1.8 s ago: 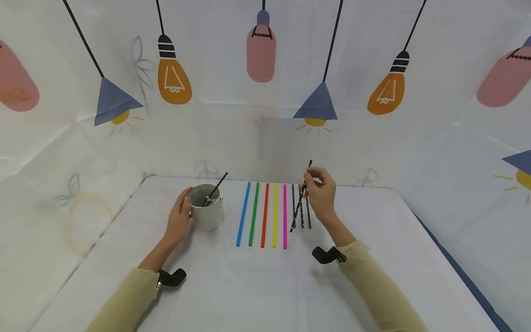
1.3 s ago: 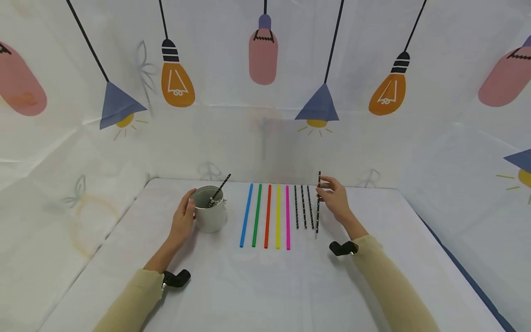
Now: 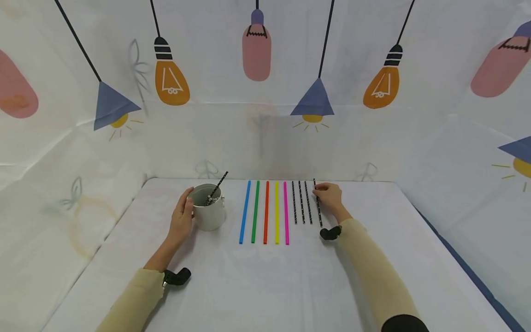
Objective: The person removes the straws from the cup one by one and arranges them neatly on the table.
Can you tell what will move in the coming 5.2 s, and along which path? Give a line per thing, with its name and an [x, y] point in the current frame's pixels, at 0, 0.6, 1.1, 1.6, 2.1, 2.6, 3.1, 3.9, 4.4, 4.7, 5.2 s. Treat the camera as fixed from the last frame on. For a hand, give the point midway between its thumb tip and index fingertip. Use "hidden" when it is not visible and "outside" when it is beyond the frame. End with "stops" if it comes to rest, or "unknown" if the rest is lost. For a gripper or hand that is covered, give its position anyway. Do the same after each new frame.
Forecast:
right hand: [317, 189] [316, 191] [315, 191] [315, 191] [315, 191] [315, 192] [315, 189] [252, 177] [223, 179] [219, 182] [217, 181]

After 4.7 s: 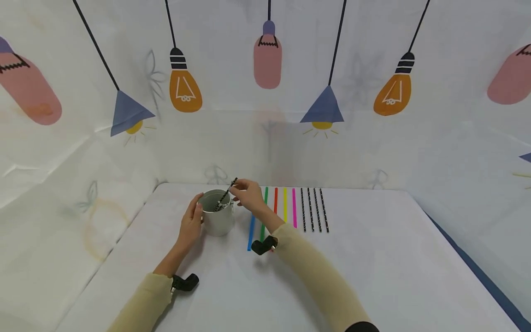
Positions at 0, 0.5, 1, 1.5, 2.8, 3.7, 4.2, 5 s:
black patterned straw: [224, 196] [227, 191] [245, 176] [284, 173] [331, 201] [334, 210] stops
right hand: [229, 187] [228, 186] [251, 169] [290, 158] [330, 188] [333, 200] stops

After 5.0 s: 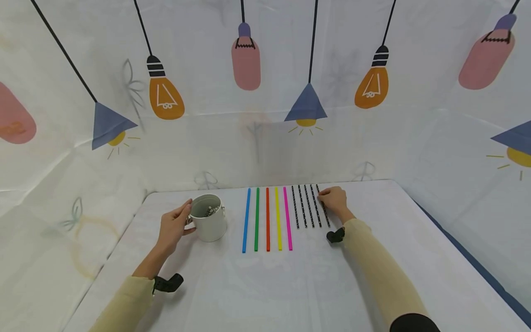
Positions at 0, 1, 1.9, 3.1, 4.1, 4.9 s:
black patterned straw: hidden hidden hidden [213, 209] [278, 204] [320, 211]
right hand: [322, 197] [322, 193] [231, 204] [215, 203] [281, 187] [320, 192]

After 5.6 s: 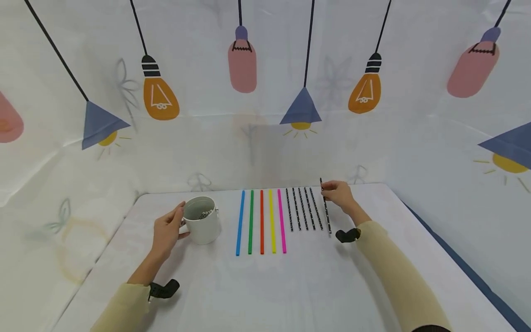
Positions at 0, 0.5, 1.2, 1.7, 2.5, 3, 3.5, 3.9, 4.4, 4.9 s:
right hand: [324, 190] [323, 193] [322, 196] [321, 196] [320, 196] [318, 192] [271, 188] [225, 202] [203, 219] [208, 210]

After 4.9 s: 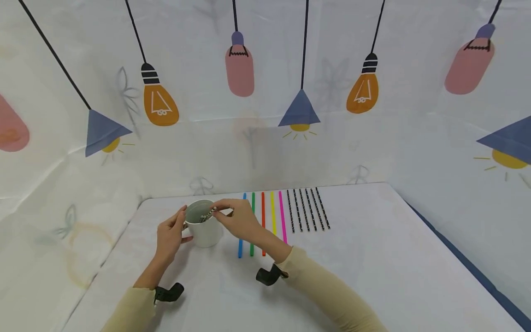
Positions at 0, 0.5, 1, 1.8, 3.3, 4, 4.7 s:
black and white striped straw: [207, 216] [241, 198] [284, 198] [320, 202] [329, 206] stops
right hand: [208, 213] [244, 173] [284, 170] [321, 184] [327, 193] [328, 196] [327, 197]

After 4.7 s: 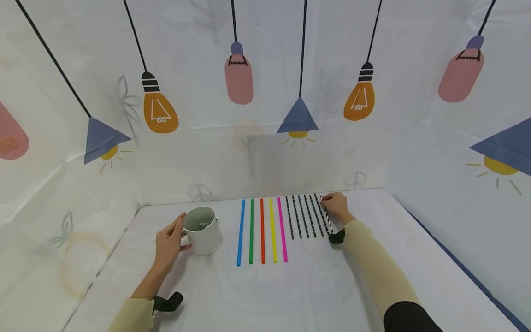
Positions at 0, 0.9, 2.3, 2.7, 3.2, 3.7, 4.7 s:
plain black straw: hidden hidden hidden hidden hidden [202, 226] [241, 206]
right hand: [325, 203] [325, 203] [263, 204] [223, 221] [201, 230] [199, 230] [246, 201]

